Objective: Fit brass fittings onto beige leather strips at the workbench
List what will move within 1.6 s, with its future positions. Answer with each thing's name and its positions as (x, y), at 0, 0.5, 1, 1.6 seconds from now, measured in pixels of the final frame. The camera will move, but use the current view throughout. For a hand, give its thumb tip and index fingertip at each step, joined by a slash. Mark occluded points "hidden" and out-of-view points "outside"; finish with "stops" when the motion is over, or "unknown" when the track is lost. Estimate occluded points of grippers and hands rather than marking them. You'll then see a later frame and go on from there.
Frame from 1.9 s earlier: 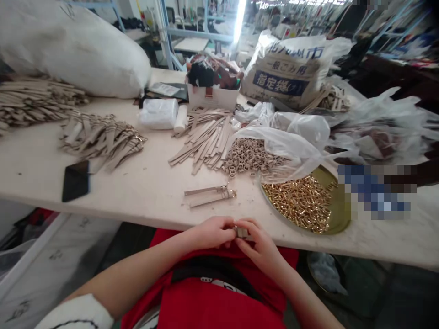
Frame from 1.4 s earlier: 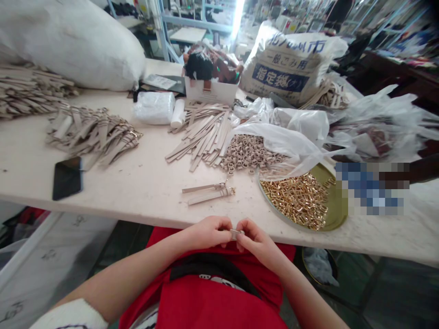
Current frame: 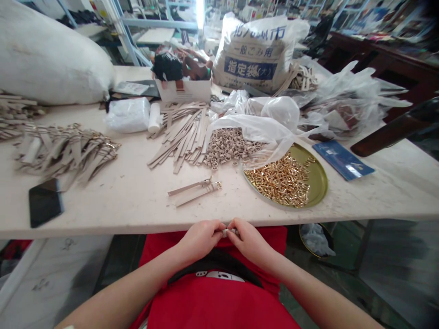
left hand: (222, 234)/(226, 239) (223, 230)/(221, 227) (220, 237)/(219, 237) (219, 242)/(217, 250)
right hand: (229, 232)/(229, 234) (228, 228)/(230, 230) (226, 232)/(222, 227) (225, 239)/(220, 235)

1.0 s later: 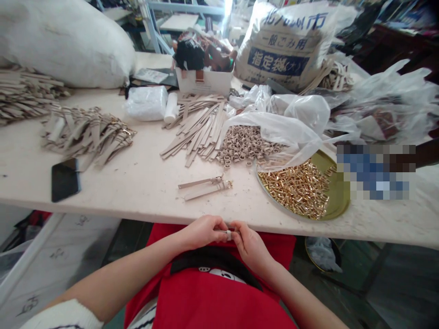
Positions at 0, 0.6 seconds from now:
left hand: (229, 237)/(227, 237) (227, 243)/(224, 250)

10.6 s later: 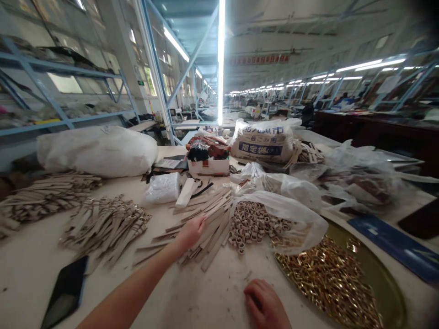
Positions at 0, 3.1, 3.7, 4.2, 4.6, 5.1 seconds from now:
beige leather strip: hidden (234, 282) (232, 287) (224, 301) outside (233, 287)
clear plastic bag of leather loops: (276, 222) hidden (270, 209) stops
small beige leather loop: hidden hidden hidden (262, 233) (261, 299) (267, 306)
left hand: (204, 221)/(207, 220) (232, 288)/(235, 294) (232, 287)/(235, 294) (233, 284)/(239, 284) (250, 315)/(261, 309) (235, 286)/(232, 266)

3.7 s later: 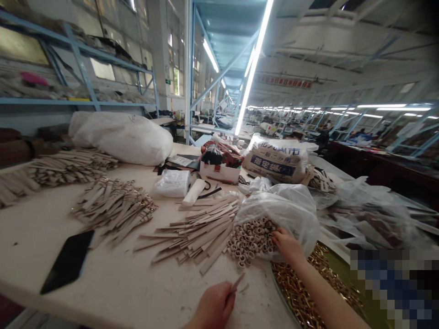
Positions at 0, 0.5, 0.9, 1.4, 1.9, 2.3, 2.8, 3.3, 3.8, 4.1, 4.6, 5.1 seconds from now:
beige leather strip: (230, 293) (222, 305) outside (234, 292) (236, 309) (231, 319) outside outside outside outside outside (257, 324)
small beige leather loop: hidden (268, 247) (260, 311) (266, 320) (273, 327) outside outside (272, 327) outside outside outside hidden
left hand: (231, 294)/(232, 302) (233, 290)/(238, 292) (249, 324)/(260, 321) (236, 292)/(235, 272) (241, 321)/(243, 318) (249, 320)/(246, 319) outside (260, 326)/outside outside outside outside/(263, 323) (259, 328)/outside
right hand: (274, 236)/(271, 235) (268, 251)/(265, 248) (269, 312)/(266, 309) (271, 317)/(265, 310) (278, 318)/(277, 319) outside/(287, 317) (286, 325)/(285, 327) (279, 325)/(277, 322) outside outside outside/(264, 328) (303, 317)/(304, 323)

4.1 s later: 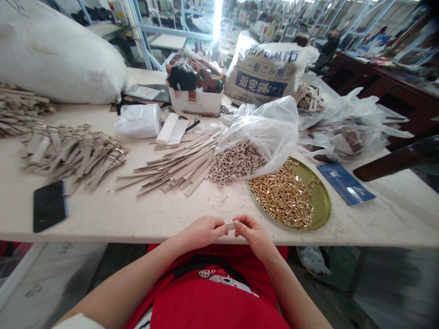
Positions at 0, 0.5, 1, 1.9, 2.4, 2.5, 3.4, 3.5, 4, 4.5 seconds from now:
beige leather strip: (227, 228) (230, 220) (226, 218) (220, 213) (222, 212) (223, 217) (226, 221) (227, 222) (225, 222) (226, 216)
brass clasp: hidden hidden (265, 208) (229, 219) (237, 214) (241, 208) (226, 224) (226, 226) (224, 232) (221, 216)
left hand: (228, 228)/(227, 237) (229, 223)/(232, 216) (228, 219)/(227, 226) (223, 220)/(223, 222) (223, 214)/(224, 223) (221, 218)/(223, 227) (228, 223)/(224, 230) (228, 224)/(224, 230) (228, 223)/(223, 231) (226, 219)/(219, 225)
right hand: (235, 223)/(234, 222) (237, 220)/(233, 219) (264, 207)/(264, 210) (235, 221)/(232, 210) (239, 213)/(237, 208) (244, 209)/(243, 204) (231, 221)/(230, 223) (230, 224)/(229, 222) (229, 225)/(228, 222) (225, 220)/(227, 222)

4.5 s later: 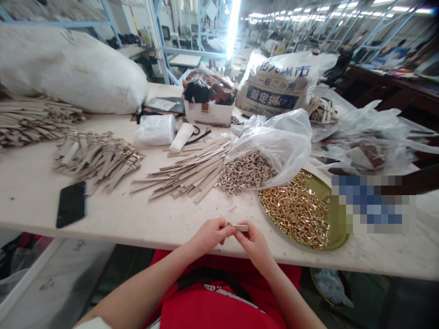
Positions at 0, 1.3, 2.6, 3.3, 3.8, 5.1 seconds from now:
beige leather strip: (235, 227) (204, 234) (222, 226) (224, 234) (227, 240) (233, 238)
brass clasp: (230, 226) hidden (232, 230) (243, 230) (245, 240) (247, 237)
small beige leather loop: hidden (230, 194) (232, 228) (233, 230) (233, 240) (238, 237)
left hand: (235, 230)/(227, 235) (220, 212)/(217, 218) (227, 228)/(228, 219) (230, 241)/(232, 235) (231, 241)/(232, 245) (238, 242)/(235, 239)
right hand: (234, 231)/(236, 233) (231, 194)/(228, 194) (237, 223)/(232, 225) (233, 229)/(236, 229) (236, 235)/(237, 239) (241, 230)/(240, 233)

